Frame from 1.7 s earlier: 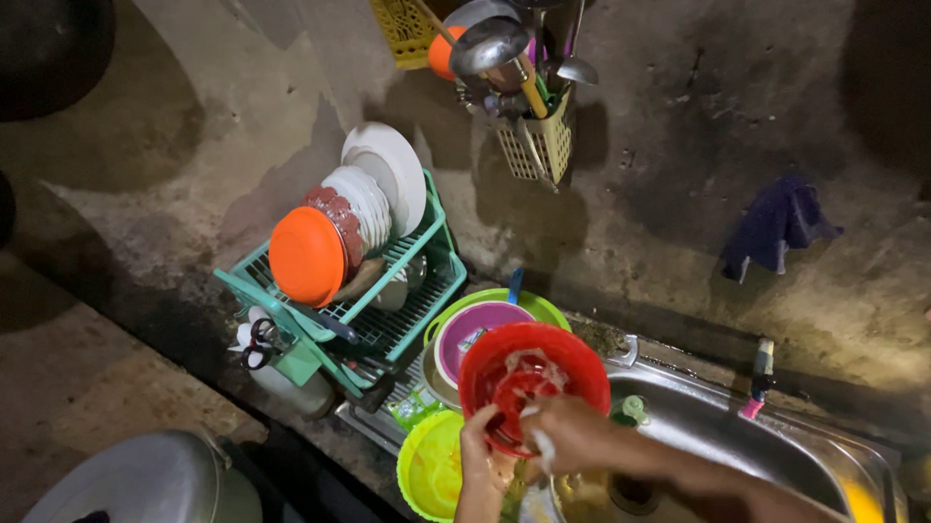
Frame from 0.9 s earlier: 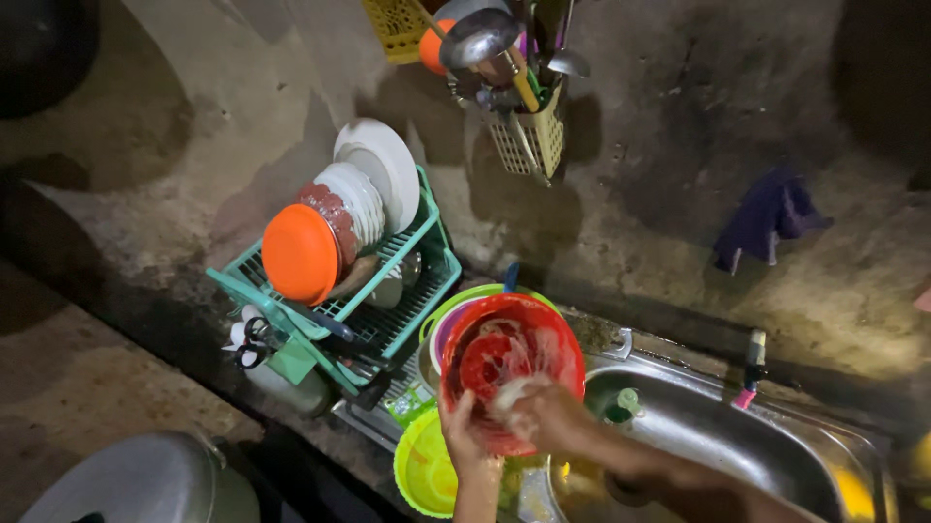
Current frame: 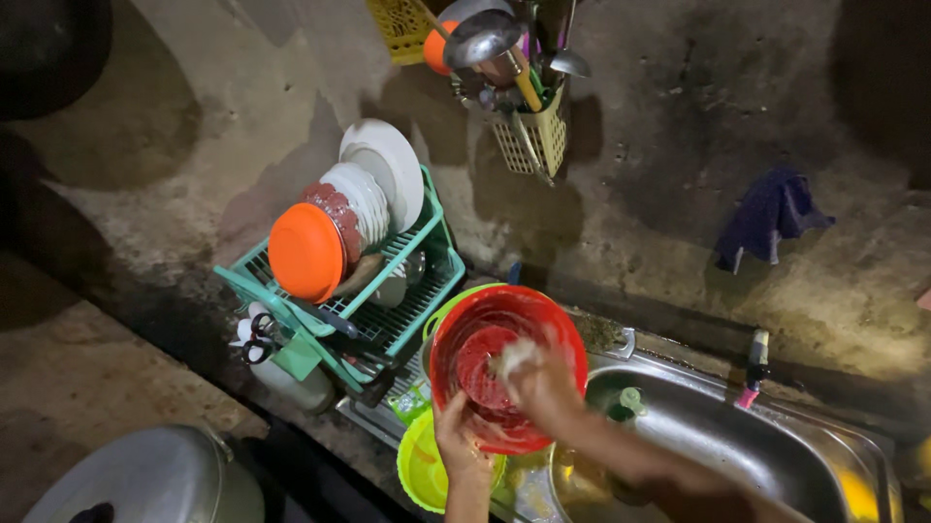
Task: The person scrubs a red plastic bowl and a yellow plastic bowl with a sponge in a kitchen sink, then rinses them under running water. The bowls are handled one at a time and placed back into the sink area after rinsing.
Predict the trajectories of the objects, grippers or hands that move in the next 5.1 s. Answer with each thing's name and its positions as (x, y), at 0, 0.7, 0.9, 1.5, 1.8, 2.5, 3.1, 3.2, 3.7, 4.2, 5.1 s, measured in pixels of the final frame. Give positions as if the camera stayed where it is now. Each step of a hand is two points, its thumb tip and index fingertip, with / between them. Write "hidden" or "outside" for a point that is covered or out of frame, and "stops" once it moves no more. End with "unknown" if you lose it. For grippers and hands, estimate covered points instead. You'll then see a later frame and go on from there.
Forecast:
red plastic bowl: (508, 368) (524, 378) (503, 372) (521, 372) (503, 363) (553, 448) (518, 468) (505, 467) (510, 481) stops
yellow plastic bowl: (441, 462) (441, 462) (441, 462) (441, 462) (441, 462) (447, 456) (405, 477) (404, 467) (479, 417) (534, 391) (552, 378)
soapy whitish sponge: (515, 357) (492, 350) (514, 356) (508, 423) (525, 409) (583, 489) (544, 508) (527, 507) (561, 385) (549, 371) (535, 342)
left hand: (464, 399)/(450, 363) (478, 397)/(463, 360) (470, 396)/(450, 359) (490, 387)/(464, 364) (481, 389)/(456, 360) (440, 492)/(417, 515) outside/(412, 518) outside/(415, 510) (467, 482)/(447, 443) (516, 449)/(491, 414) (523, 439)/(499, 400)
right hand: (504, 381)/(492, 367) (492, 391)/(487, 375) (508, 394)/(496, 376) (514, 441)/(506, 416) (524, 442)/(506, 421) (582, 499)/(575, 495) outside/(532, 520) outside/(524, 521) (549, 398)/(543, 385) (547, 402)/(545, 384) (531, 392)/(519, 374)

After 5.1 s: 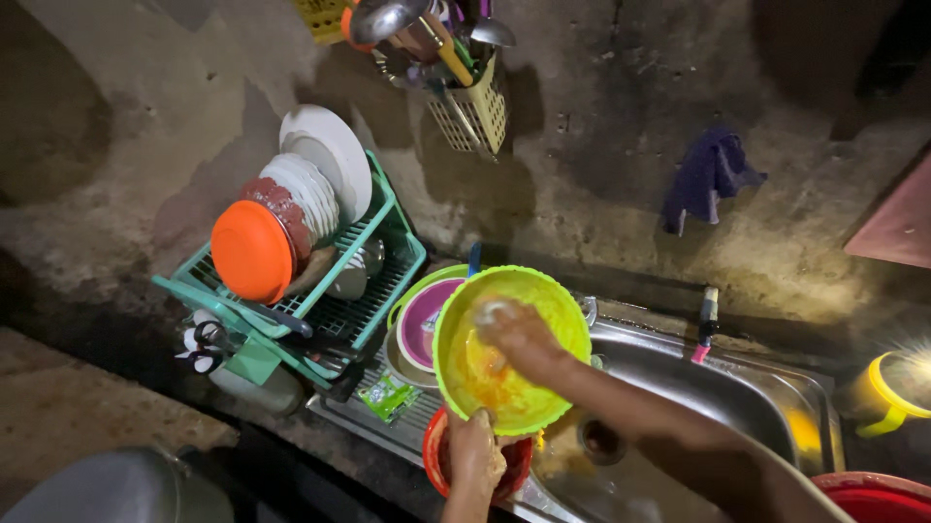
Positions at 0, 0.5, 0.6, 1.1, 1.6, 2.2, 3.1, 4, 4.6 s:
yellow plastic bowl: (511, 350) (512, 353) (518, 358) (510, 354) (498, 334) (504, 339) (536, 367) (535, 370) (546, 391)
soapy whitish sponge: (493, 317) (518, 328) (498, 382) (491, 386) (495, 391) (521, 353) (496, 371) (518, 419) (558, 322)
left hand: (488, 412)/(464, 377) (494, 414)/(458, 379) (497, 417)/(458, 378) (490, 403)/(450, 358) (477, 370)/(442, 338) (458, 371)/(440, 324) (494, 397)/(480, 368) (486, 403)/(459, 368) (524, 391)/(524, 377)
right hand: (493, 366)/(481, 350) (506, 366)/(498, 348) (501, 377)/(488, 362) (507, 406)/(493, 386) (517, 405)/(494, 379) (528, 406)/(508, 396) (509, 400)/(495, 387) (534, 459)/(507, 416) (538, 360)/(534, 329)

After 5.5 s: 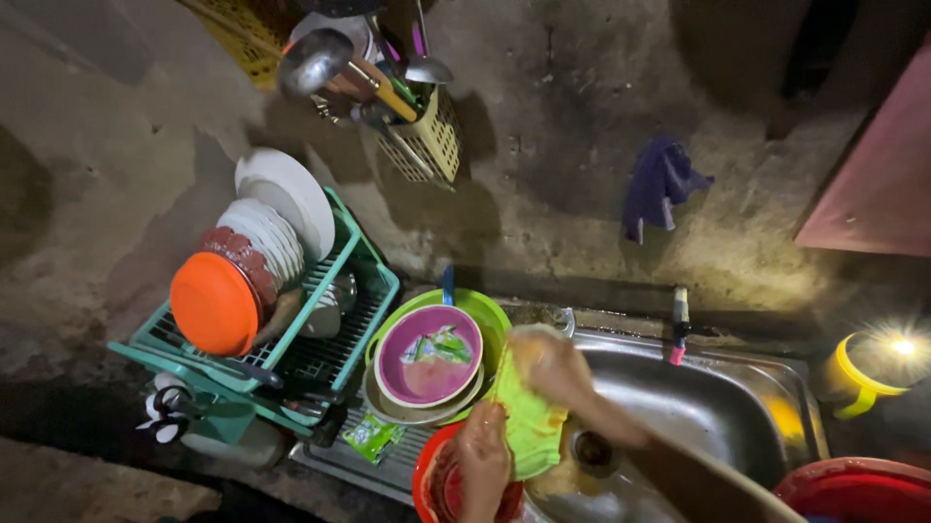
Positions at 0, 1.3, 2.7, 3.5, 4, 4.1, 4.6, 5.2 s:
yellow plastic bowl: (527, 410) (534, 425) (530, 424) (508, 398) (575, 436) (585, 418) (558, 365) (549, 287)
soapy whitish sponge: (531, 346) (525, 354) (520, 349) (574, 360) (581, 346) (606, 328) (607, 294) (582, 261)
left hand: (502, 412)/(505, 414) (503, 407)/(510, 399) (492, 395)/(499, 398) (462, 371)/(488, 363) (555, 399)/(562, 390) (555, 395)/(571, 399) (518, 343)/(531, 335) (521, 339)/(551, 328)
right hand: (518, 356)/(511, 337) (513, 382)/(502, 346) (515, 373)/(499, 364) (572, 366)/(580, 341) (551, 375)/(550, 360) (569, 346)/(571, 335) (580, 291)/(578, 292) (546, 288)/(541, 270)

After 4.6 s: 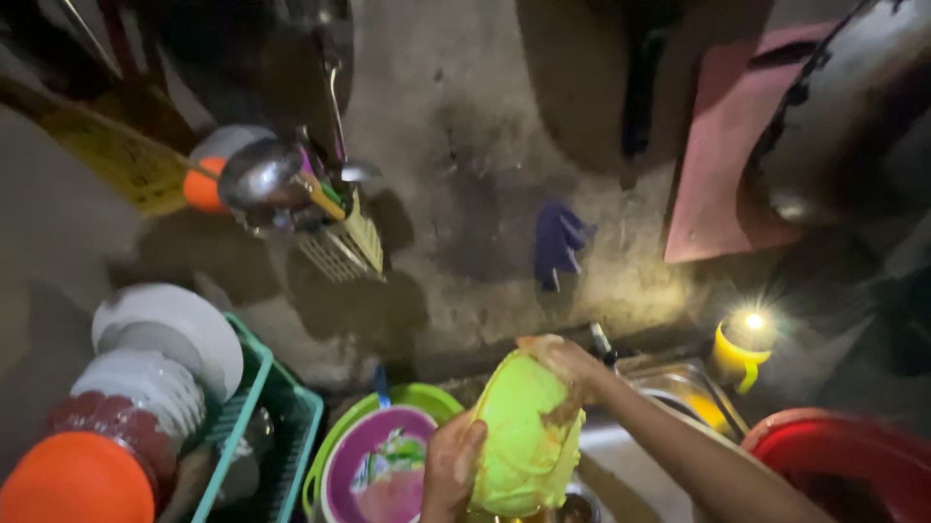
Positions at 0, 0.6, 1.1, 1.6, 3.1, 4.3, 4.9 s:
yellow plastic bowl: (524, 433) (486, 360) (461, 363) (478, 355) (492, 362) (494, 361) (452, 368)
soapy whitish sponge: (540, 350) (524, 325) (484, 329) (476, 370) (430, 349) (451, 323) (447, 426)
left hand: (481, 424)/(488, 412) (477, 420)/(499, 399) (470, 429)/(427, 399) (468, 422)/(413, 382) (470, 419)/(453, 386) (468, 418)/(449, 386) (433, 432)/(407, 393)
right hand: (516, 355)/(514, 356) (500, 359)/(491, 343) (481, 367)/(470, 350) (467, 385)/(464, 369) (435, 361)/(426, 352) (452, 351)/(445, 339) (456, 447)/(427, 425)

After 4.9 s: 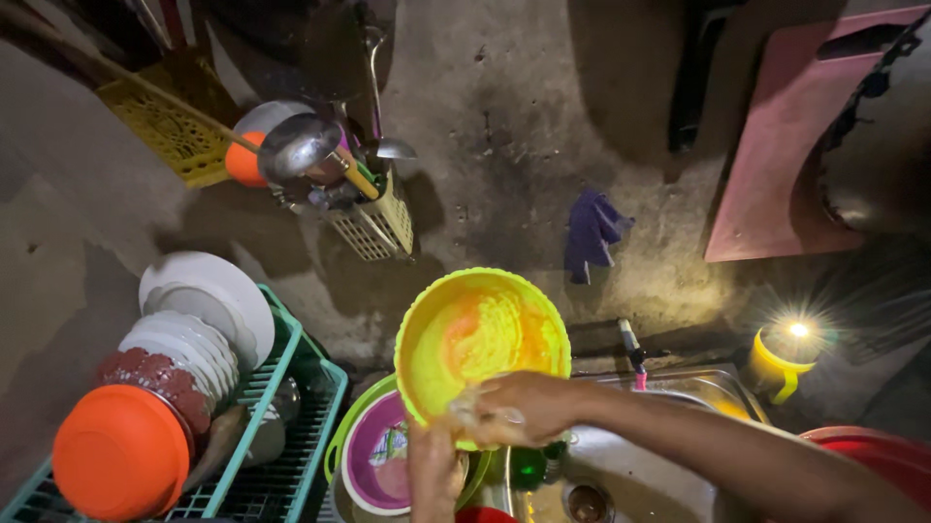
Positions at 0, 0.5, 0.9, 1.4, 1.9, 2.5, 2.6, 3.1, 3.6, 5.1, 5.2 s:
yellow plastic bowl: (482, 356) (493, 349) (497, 346) (488, 339) (483, 351) (512, 359) (499, 359) (497, 361) (504, 363) (491, 369) (480, 374)
soapy whitish sponge: (473, 413) (518, 359) (529, 359) (510, 378) (500, 397) (484, 347) (506, 325) (458, 389) (457, 333) (481, 321) (488, 371)
left hand: (458, 418)/(435, 377) (454, 412)/(418, 346) (463, 409)/(434, 352) (472, 408)/(438, 361) (465, 412)/(449, 375) (485, 419)/(474, 392) (479, 417)/(458, 380) (491, 424)/(487, 395) (480, 424)/(481, 405) (470, 437)/(439, 403) (467, 432)/(426, 398)
right hand: (481, 435)/(453, 409) (533, 408)/(505, 395) (534, 412)/(507, 391) (523, 420)/(510, 402) (520, 413)/(514, 402) (485, 374)/(476, 365) (495, 372)/(490, 365) (463, 398)/(453, 383) (447, 371)/(452, 353) (464, 367)/(454, 342) (479, 393)/(471, 378)

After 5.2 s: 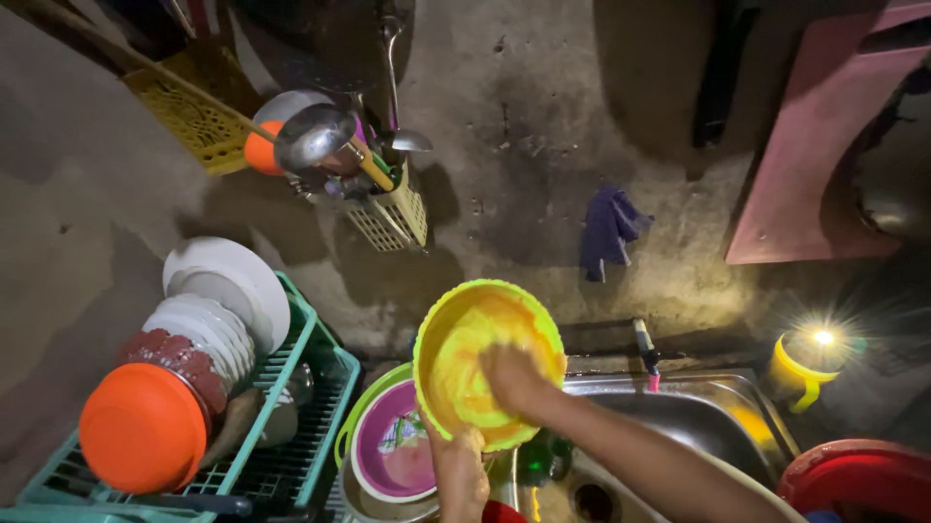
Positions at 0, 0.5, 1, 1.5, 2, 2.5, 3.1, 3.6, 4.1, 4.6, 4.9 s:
yellow plastic bowl: (489, 365) (483, 374) (473, 359) (486, 360) (464, 367) (375, 439) (571, 456) (653, 465) (650, 458) (653, 455) (662, 457)
soapy whitish sponge: (498, 362) (494, 307) (516, 320) (509, 296) (534, 318) outside outside outside hidden hidden hidden
black faucet handle: (658, 356) (658, 356) (658, 356) (658, 356) (658, 356) (658, 356) (658, 356) (658, 358) (659, 376) stops
left hand: (475, 421)/(435, 386) (471, 437)/(420, 393) (466, 424)/(419, 377) (475, 425)/(426, 366) (450, 432)/(402, 394) (380, 514)/(316, 489) (549, 498)/(528, 459) (620, 485)/(622, 489) (620, 474)/(626, 478) (620, 466)/(629, 476) (618, 461)/(629, 472)
right hand: (487, 383)/(480, 368) (493, 345)/(484, 337) (506, 339)/(499, 331) (516, 319)/(492, 308) (516, 339)/(521, 325) outside/(466, 515) (654, 437)/(651, 429) (661, 368)/(660, 353) (642, 428)/(637, 423) (625, 432)/(622, 433) (658, 470)/(655, 465)

